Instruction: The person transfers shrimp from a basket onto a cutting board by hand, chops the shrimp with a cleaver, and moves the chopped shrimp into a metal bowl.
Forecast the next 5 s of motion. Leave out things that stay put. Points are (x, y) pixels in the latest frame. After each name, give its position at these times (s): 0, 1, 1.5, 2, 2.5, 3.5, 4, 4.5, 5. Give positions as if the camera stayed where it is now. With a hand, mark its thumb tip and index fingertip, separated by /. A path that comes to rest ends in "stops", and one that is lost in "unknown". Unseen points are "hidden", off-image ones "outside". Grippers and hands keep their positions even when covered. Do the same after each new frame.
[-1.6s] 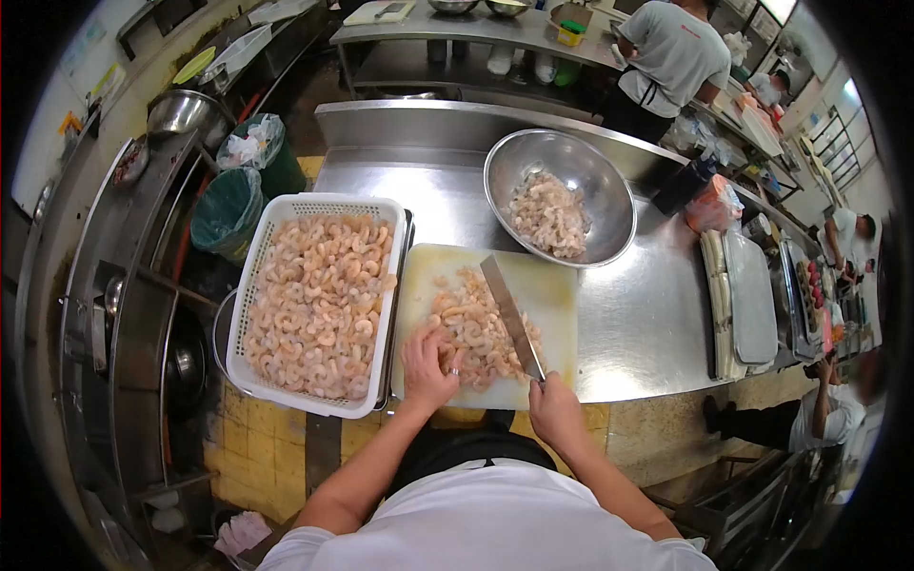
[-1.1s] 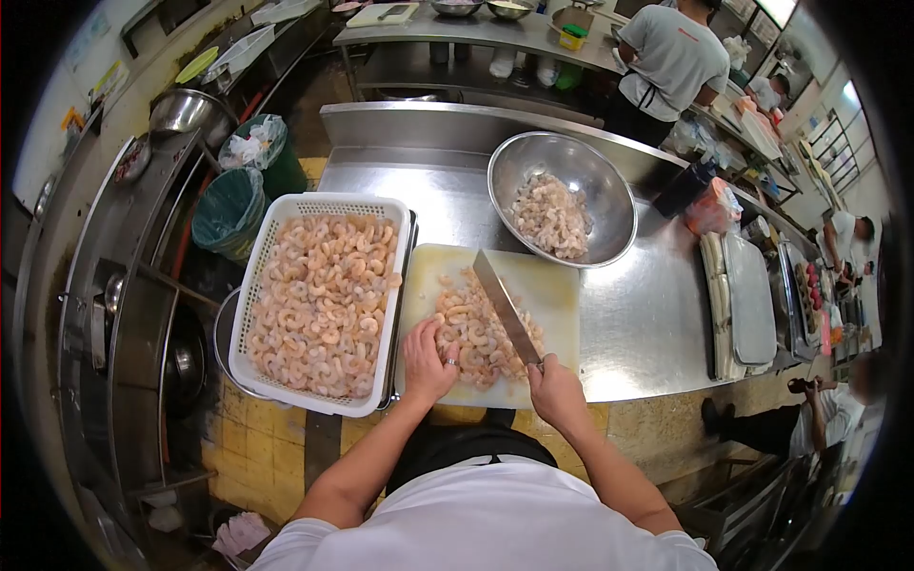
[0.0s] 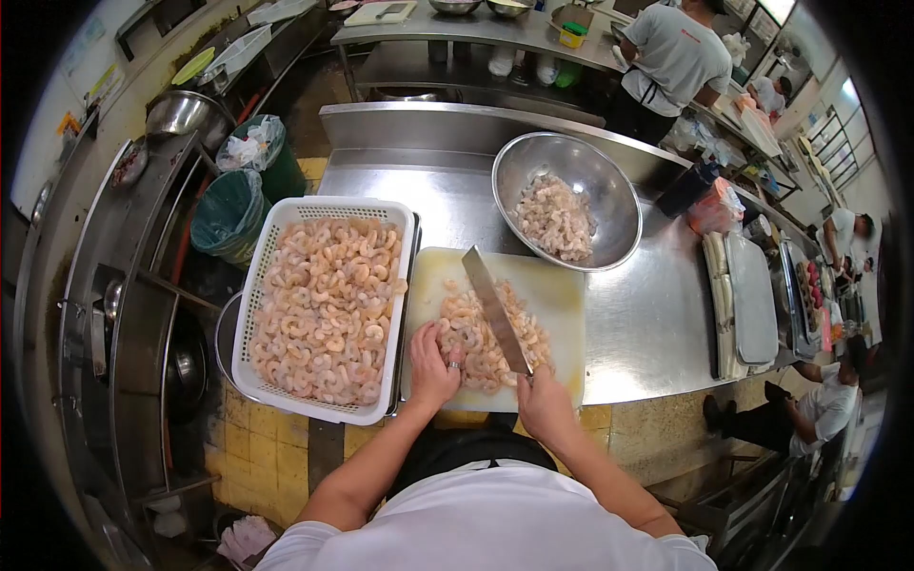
steel cleaver: (497, 311) (506, 317) (537, 297) (504, 318) (518, 307) (534, 318) (497, 313) (494, 321) (485, 317)
left hand: (457, 349)/(436, 325) (450, 342)/(435, 325) (453, 343)/(436, 330) (452, 346)/(434, 327) (454, 289)/(450, 284) (468, 315)/(460, 310) (473, 349)/(472, 344) (462, 347)/(457, 338) (468, 348)/(459, 340)
right hand: (520, 379)/(533, 382) (535, 366)/(546, 371) (575, 359)/(582, 359) (533, 366)/(544, 369) (540, 368)/(551, 375) (561, 386)/(571, 387) (522, 368)/(532, 370) (519, 384)/(531, 386) (510, 369)/(522, 372)

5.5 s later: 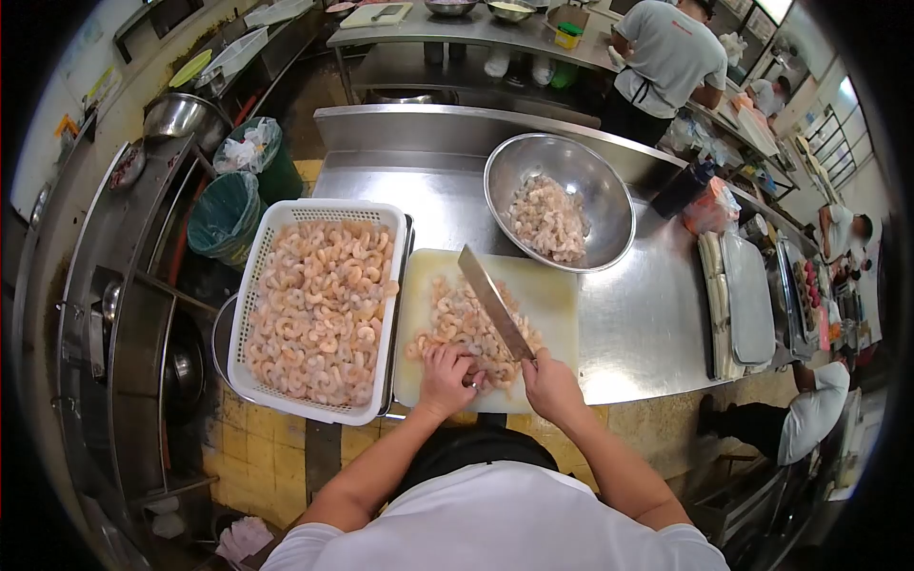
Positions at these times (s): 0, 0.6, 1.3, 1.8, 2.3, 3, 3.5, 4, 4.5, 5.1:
steel cleaver: (497, 304) (497, 325) (483, 316) (474, 328) (473, 326) (487, 309) (499, 309) (494, 301) (476, 308) (485, 322)
left hand: (478, 374)/(473, 367) (454, 351)/(437, 328) (454, 347)/(448, 337) (448, 347)/(436, 333) stops
right hand: (524, 363)/(535, 366) (522, 383)/(533, 387) (509, 373)/(521, 373) (500, 381)/(513, 382) (504, 384)/(518, 384) (514, 372)/(525, 375) (526, 364)/(539, 367) (522, 360)/(534, 364) (502, 361)/(514, 364) (514, 372)/(526, 375)

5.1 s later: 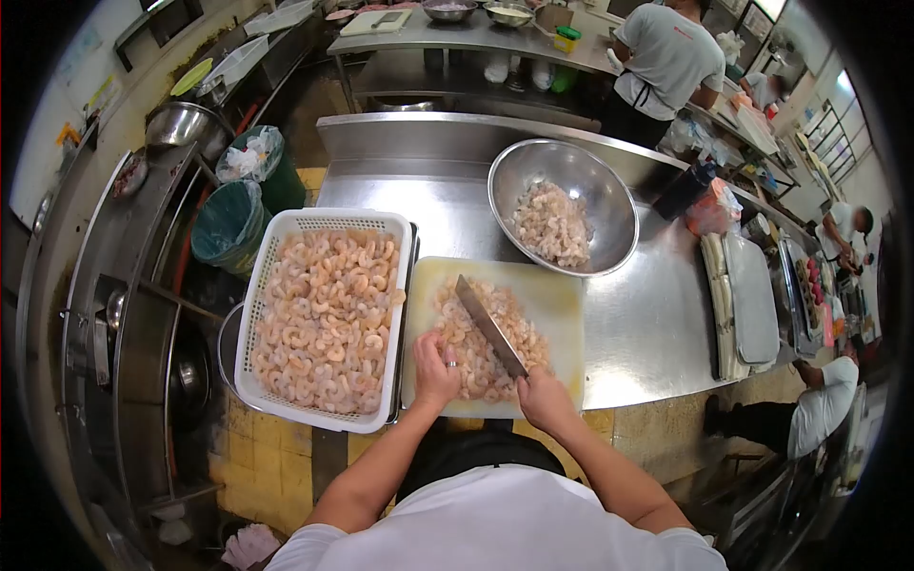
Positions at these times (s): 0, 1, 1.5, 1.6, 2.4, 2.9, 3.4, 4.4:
steel cleaver: (491, 328) (525, 327) (511, 324) (497, 343) (504, 342) (504, 313) (486, 331) (507, 324)
left hand: (451, 349)/(441, 340) (454, 350)/(441, 330) (462, 362)/(446, 336) (461, 362)/(444, 336) (464, 364)/(444, 336) (481, 388)/(449, 340) (468, 383)/(440, 341) (483, 397)/(451, 349)
right hand: (521, 377)/(533, 381) (554, 378)/(565, 381) (538, 386)/(549, 389) (525, 396)/(536, 398) (522, 399)/(534, 403) (525, 373)/(537, 375) (511, 389)/(521, 393) (526, 383)/(535, 387)

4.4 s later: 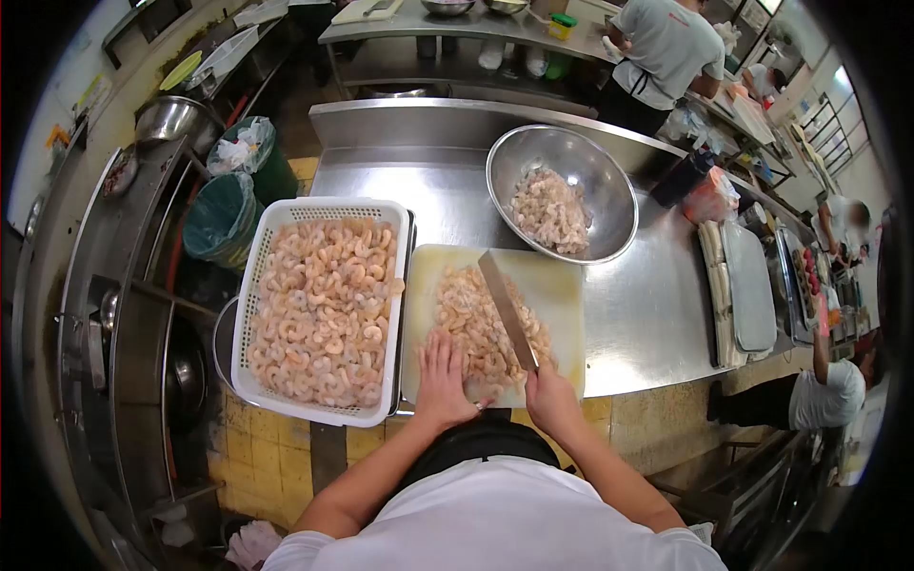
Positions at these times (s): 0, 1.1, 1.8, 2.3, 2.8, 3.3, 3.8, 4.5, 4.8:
steel cleaver: (508, 313) (493, 313) (495, 304) (506, 308) (492, 307) (480, 313) (474, 311) (496, 305) (492, 305)
left hand: (486, 387)/(452, 339) (461, 360)/(440, 332) (467, 356)/(445, 328) (485, 346)/(465, 317) (474, 348)/(452, 321) (472, 350)/(450, 321) (458, 356)/(440, 330) (475, 379)/(447, 334) (470, 380)/(442, 336)
right hand: (529, 372)/(538, 376) (514, 369)/(522, 374) (516, 364)/(525, 368) (527, 364)/(535, 365) (520, 363)/(527, 367) (508, 372)/(516, 376) (501, 371)/(509, 372) (518, 366)/(526, 370) (517, 362)/(524, 365)

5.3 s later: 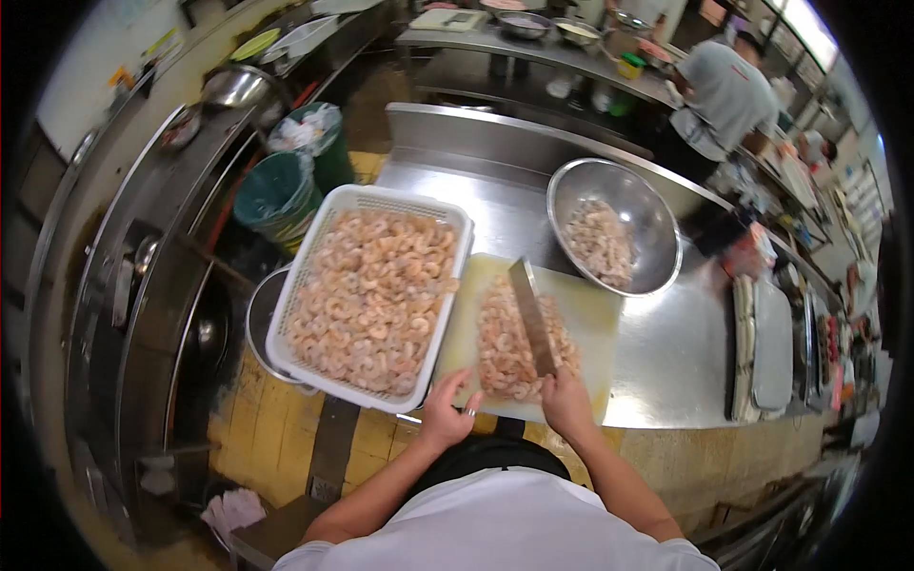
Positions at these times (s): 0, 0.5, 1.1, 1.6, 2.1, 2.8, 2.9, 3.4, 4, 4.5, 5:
steel cleaver: (533, 318) (515, 306) (516, 372) (523, 366) (548, 374) (515, 365) (509, 370) (502, 360) (514, 362) (508, 367) (521, 373)
pile of chopped shrimp: (520, 341) (520, 341) (520, 341) (520, 341) (517, 361) stops
left hand: (478, 396)/(468, 371) (351, 376)/(365, 373) (371, 375)/(376, 372) (481, 442)/(465, 404) (513, 406)/(498, 364) (485, 388)/(474, 363) (477, 384)/(467, 360) (469, 387)/(464, 366) (477, 366)/(467, 343) (471, 379)/(471, 360) (463, 373)/(462, 357)
right hand: (548, 377)/(554, 381) (536, 368)/(542, 371) (523, 436)/(530, 440) (530, 420)/(537, 420) (548, 438)/(551, 440) (525, 427)/(532, 428) (521, 422)/(528, 423) (513, 415)/(520, 418) (523, 420)/(529, 421) (518, 424)/(525, 422) (530, 432)/(538, 431)

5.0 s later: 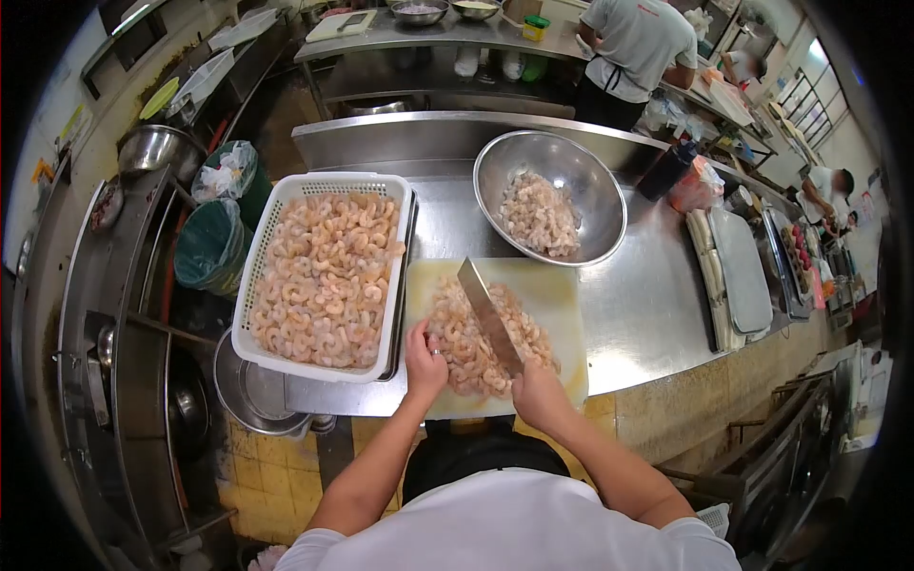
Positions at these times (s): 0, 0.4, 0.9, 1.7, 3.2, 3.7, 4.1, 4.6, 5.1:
steel cleaver: (490, 317) (482, 320) (527, 317) (507, 331) (494, 339) (485, 331) (482, 343) (487, 330) (472, 345)
left hand: (431, 337)/(426, 321) (431, 339)/(426, 323) (499, 404)/(500, 393) (453, 327)/(444, 308) (454, 348)/(447, 333) (448, 350)/(440, 337) (445, 354)/(439, 342) stops
right hand: (517, 378)/(525, 376) (513, 380)/(518, 380) (556, 384)/(562, 383) (533, 387)/(541, 384) (532, 387)/(536, 397) (527, 393)/(532, 402) (519, 391)/(527, 399) (526, 390)/(531, 402) (510, 394)/(519, 402)

